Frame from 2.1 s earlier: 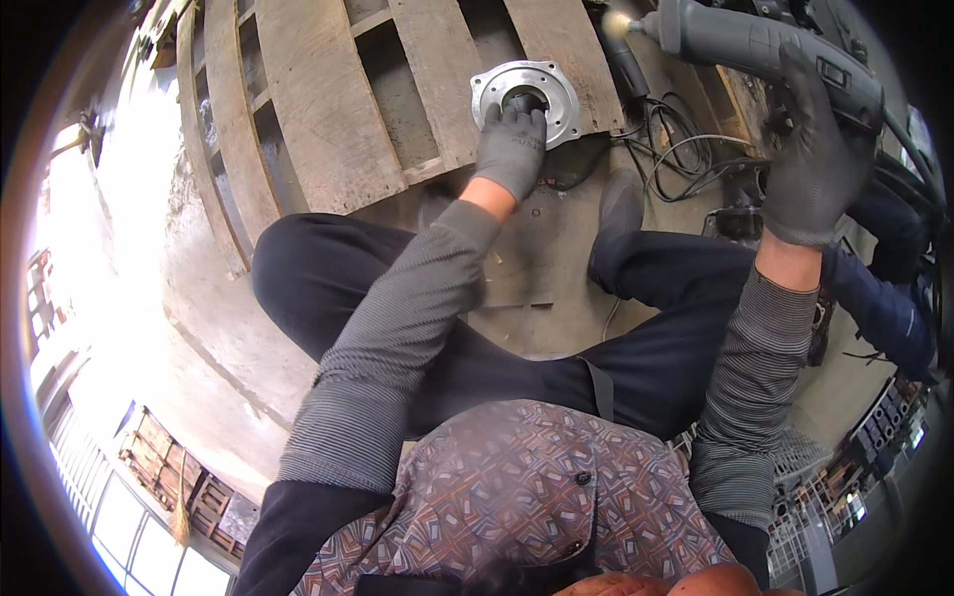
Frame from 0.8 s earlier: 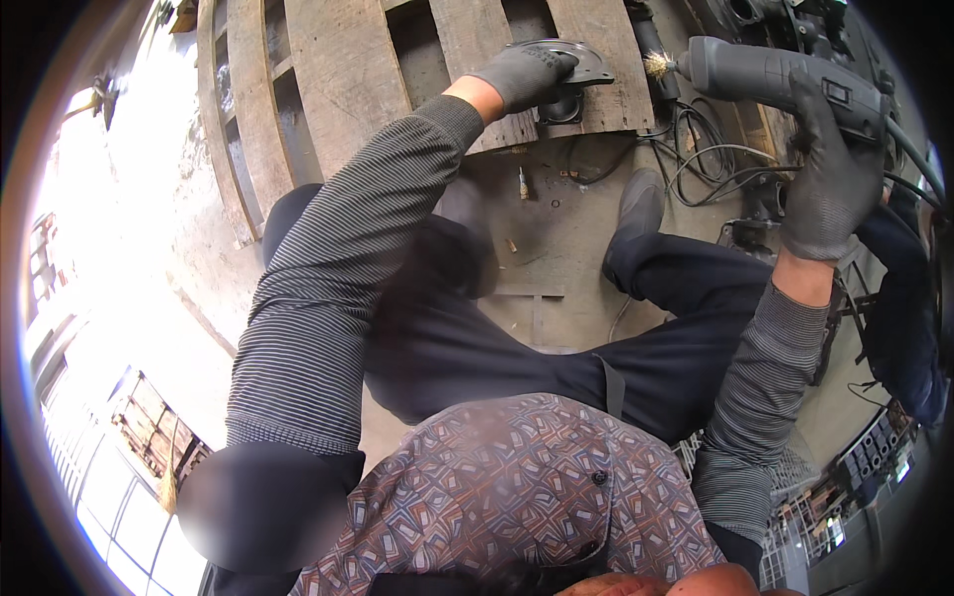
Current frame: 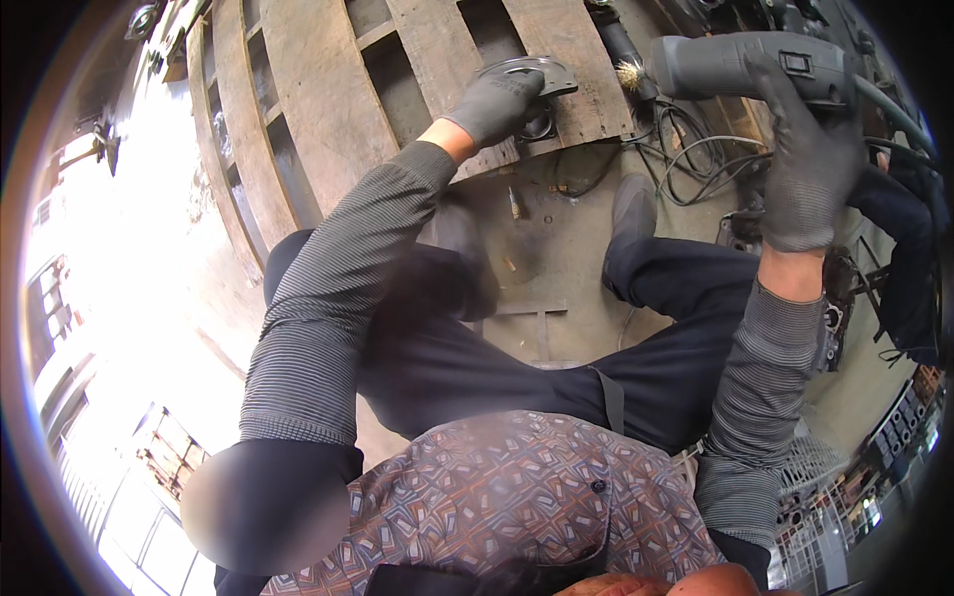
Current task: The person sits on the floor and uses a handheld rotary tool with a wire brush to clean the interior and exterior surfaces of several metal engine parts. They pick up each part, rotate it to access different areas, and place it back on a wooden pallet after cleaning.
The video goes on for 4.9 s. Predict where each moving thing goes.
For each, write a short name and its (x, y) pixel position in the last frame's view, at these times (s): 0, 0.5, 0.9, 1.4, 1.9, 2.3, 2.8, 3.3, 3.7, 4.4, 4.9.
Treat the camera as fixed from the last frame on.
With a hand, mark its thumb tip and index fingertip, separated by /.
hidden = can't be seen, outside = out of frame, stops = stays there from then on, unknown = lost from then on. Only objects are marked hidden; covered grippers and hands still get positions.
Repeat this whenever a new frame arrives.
flanged metal engine housing: (540, 89) (549, 81) (540, 89) (541, 89) (562, 72) (577, 69) (568, 70) stops
gray power drill with wire brush: (748, 69) (772, 77) (770, 82) (763, 84) (763, 84) (757, 79) (739, 46) (719, 43) (707, 39) (697, 28) (688, 26)
left hand: (540, 103)/(541, 79) (527, 64)/(530, 59) (520, 74)/(520, 76) (519, 68)/(521, 71) (539, 43)/(540, 65) (550, 30)/(543, 61) (685, 58)/(721, 111) (681, 14)/(739, 35) (666, 14)/(724, 33) (654, 6)/(716, 26) (647, 6)/(705, 18)
right hand: (776, 80)/(779, 44) (807, 92)/(798, 61) (780, 89)/(803, 75) (776, 91)/(798, 74) (789, 94)/(794, 72) (771, 78)/(796, 64) (754, 52)/(800, 31) (759, 52)/(782, 25) (760, 36)/(780, 17) (740, 23)/outside (692, 21)/outside

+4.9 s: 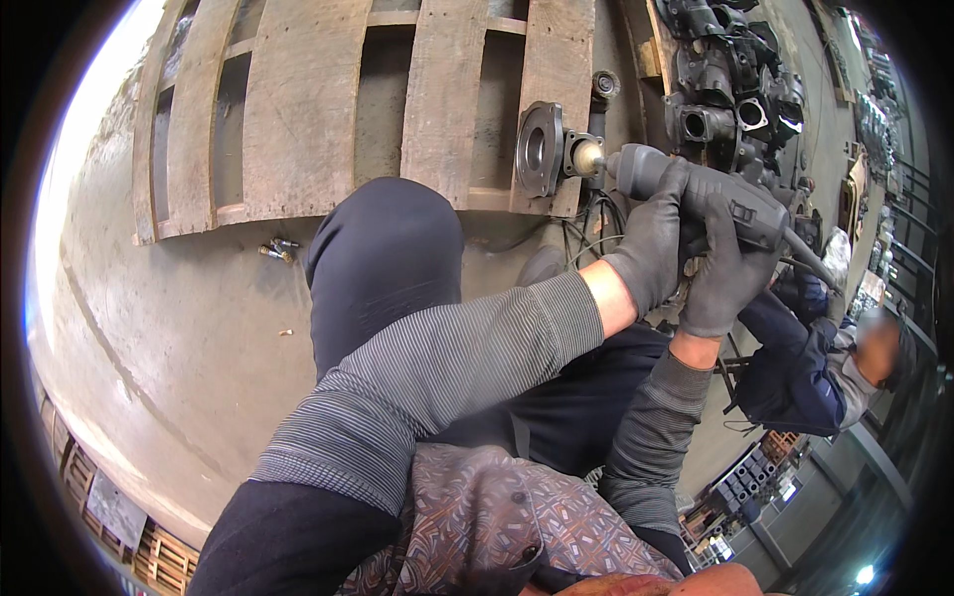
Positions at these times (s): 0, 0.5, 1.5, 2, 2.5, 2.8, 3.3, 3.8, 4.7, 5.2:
gray power drill with wire brush: (698, 191) (689, 174) (656, 174) (679, 172) (681, 174) (686, 172) (686, 174) (688, 172) (685, 174) (693, 177)
left hand: (677, 158)/(709, 183) (660, 148)/(702, 168) (635, 142)/(677, 161) (648, 144)/(686, 165) (654, 143)/(691, 171) (658, 144)/(695, 169) (659, 144)/(695, 166) (660, 144)/(698, 170) (658, 145)/(695, 167) (666, 147)/(706, 169)
right hand: (710, 198)/(756, 184) (695, 181)/(743, 163) (659, 174)/(707, 161) (681, 180)/(731, 158) (691, 178)/(732, 159) (696, 180)/(738, 161) (702, 180)/(736, 161) (705, 185)/(739, 164) (700, 184)/(736, 162) (707, 187)/(745, 165)

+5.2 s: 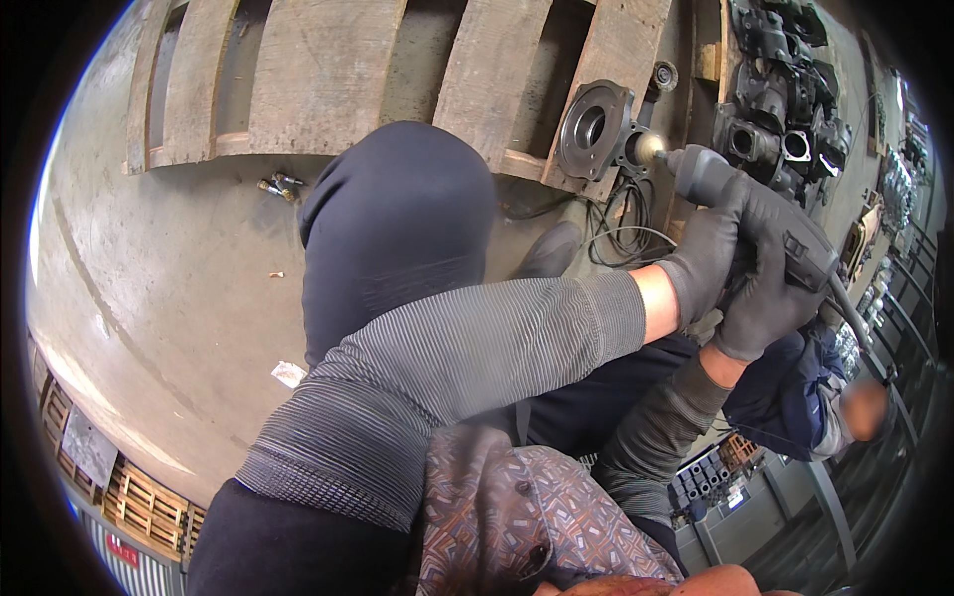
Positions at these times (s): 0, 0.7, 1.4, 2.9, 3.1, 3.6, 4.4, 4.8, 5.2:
flanged metal engine housing: (610, 136) (610, 136) (610, 136) (610, 136) (610, 136) (610, 136) (610, 136) (607, 129) (577, 133)
gray power drill with wire brush: (751, 207) (740, 199) (753, 208) (730, 186) (748, 198) (781, 241) (805, 278) stops
left hand: (734, 170)/(761, 200) (725, 165)/(749, 197) (732, 169)/(761, 198) (711, 154)/(752, 181) (725, 164)/(759, 199) (776, 203)/(786, 239) (679, 205)/(652, 172) (597, 159)/(579, 125) (582, 102)/(567, 99)
right hand: (765, 224)/(803, 214) (758, 216)/(795, 209) (766, 223)/(800, 210) (743, 189)/(785, 187) (760, 209)/(804, 207) (794, 283)/(814, 273) (809, 301)/(828, 303) (800, 295)/(821, 302) (802, 292)/(822, 299)

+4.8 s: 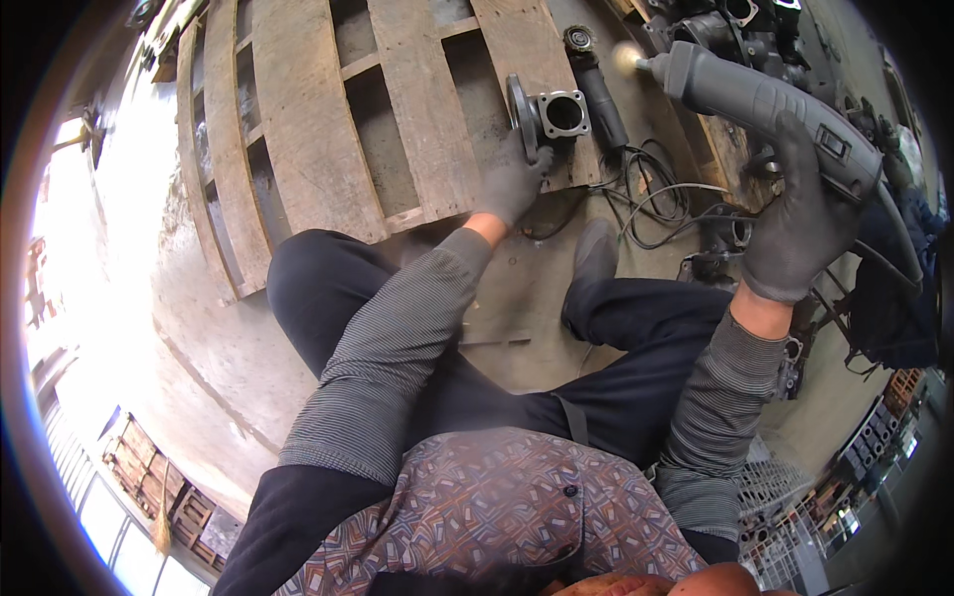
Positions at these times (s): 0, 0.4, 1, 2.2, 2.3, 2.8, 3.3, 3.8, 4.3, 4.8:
flanged metal engine housing: (547, 118) (527, 137) (531, 115) (543, 131) stops
gray power drill with wire brush: (768, 109) (776, 109) (764, 105) (682, 105) (679, 107) (672, 112) (656, 106) (635, 99) (646, 94) (632, 97)
left hand: (551, 147)/(524, 130) (506, 111)/(504, 116) (513, 99)/(515, 107) (594, 100)/(637, 138) (609, 89)/(669, 125) (618, 91)/(667, 101) (604, 89)/(656, 95) (587, 94)/(637, 90) (589, 87)/(644, 90) (583, 87)/(634, 94)
right hand: (770, 123)/(805, 111) (777, 120)/(814, 112) (775, 120)/(798, 113) (690, 111)/(743, 72) (677, 118)/(742, 75) (698, 111)/(742, 73) (667, 105)/(719, 60) (624, 107)/(674, 50) (635, 98)/(681, 46) (630, 99)/(668, 48)

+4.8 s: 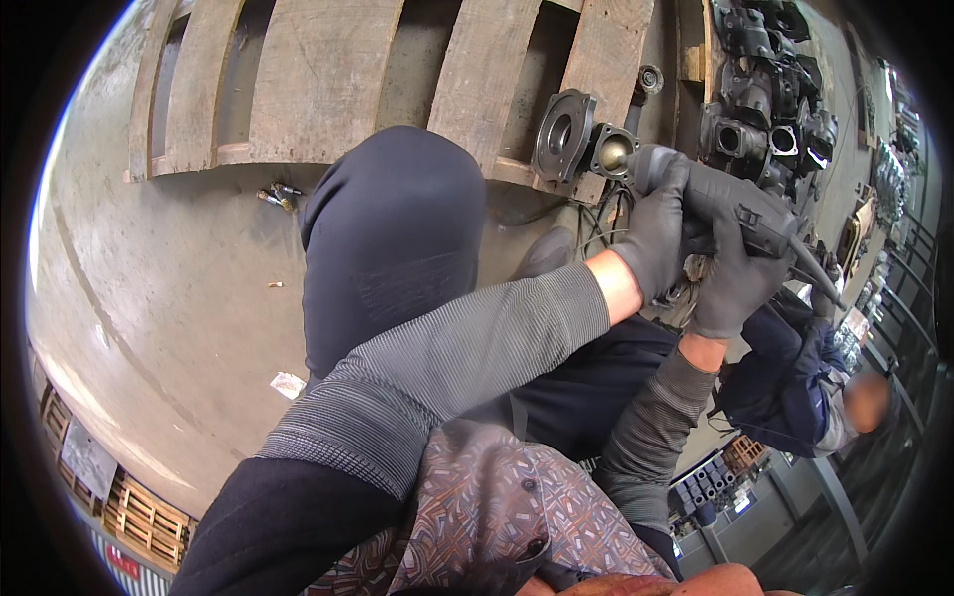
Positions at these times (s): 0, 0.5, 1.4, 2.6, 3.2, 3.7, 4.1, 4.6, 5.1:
left hand: (682, 158)/(702, 181) (680, 155)/(706, 177) (681, 156)/(706, 179) (682, 157)/(704, 178) (662, 143)/(695, 168) (678, 149)/(709, 177) (676, 149)/(707, 178) (682, 153)/(711, 179) (673, 149)/(702, 179)
right hand: (724, 207)/(769, 193) (723, 201)/(774, 191) (727, 206)/(773, 190) (727, 205)/(769, 191) (702, 185)/(759, 175) (727, 199)/(781, 189) (724, 196)/(772, 185) (734, 199)/(780, 188) (726, 198)/(773, 184)

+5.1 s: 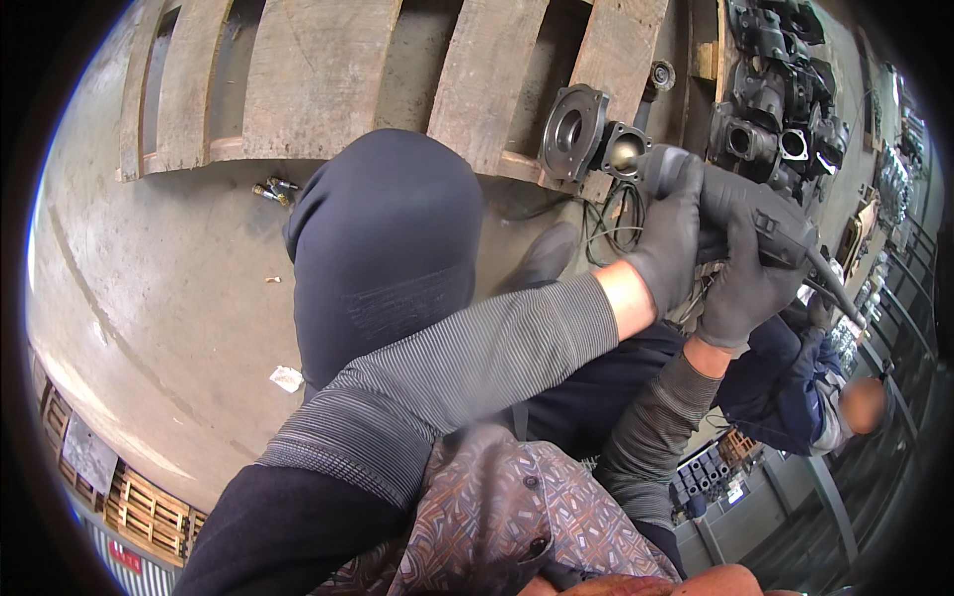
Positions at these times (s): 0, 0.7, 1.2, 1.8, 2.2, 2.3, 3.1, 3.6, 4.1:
gray power drill with wire brush: (729, 198) (735, 204) (729, 199) (724, 198) (733, 208) (732, 205) (734, 206) (733, 204) (745, 212)
left hand: (689, 157)/(714, 186) (700, 159)/(727, 195) (687, 157)/(717, 188) (684, 159)/(717, 189) (692, 160)/(727, 193) (694, 159)/(731, 193) (690, 161)/(725, 194) (693, 160)/(725, 195) (712, 170)/(733, 204)
right hand: (742, 213)/(789, 201) (752, 220)/(793, 208) (737, 210)/(782, 199) (735, 210)/(779, 198) (748, 216)/(789, 206) (747, 215)/(788, 205) (746, 218)/(784, 206) (745, 216)/(787, 208) (764, 235)/(803, 223)

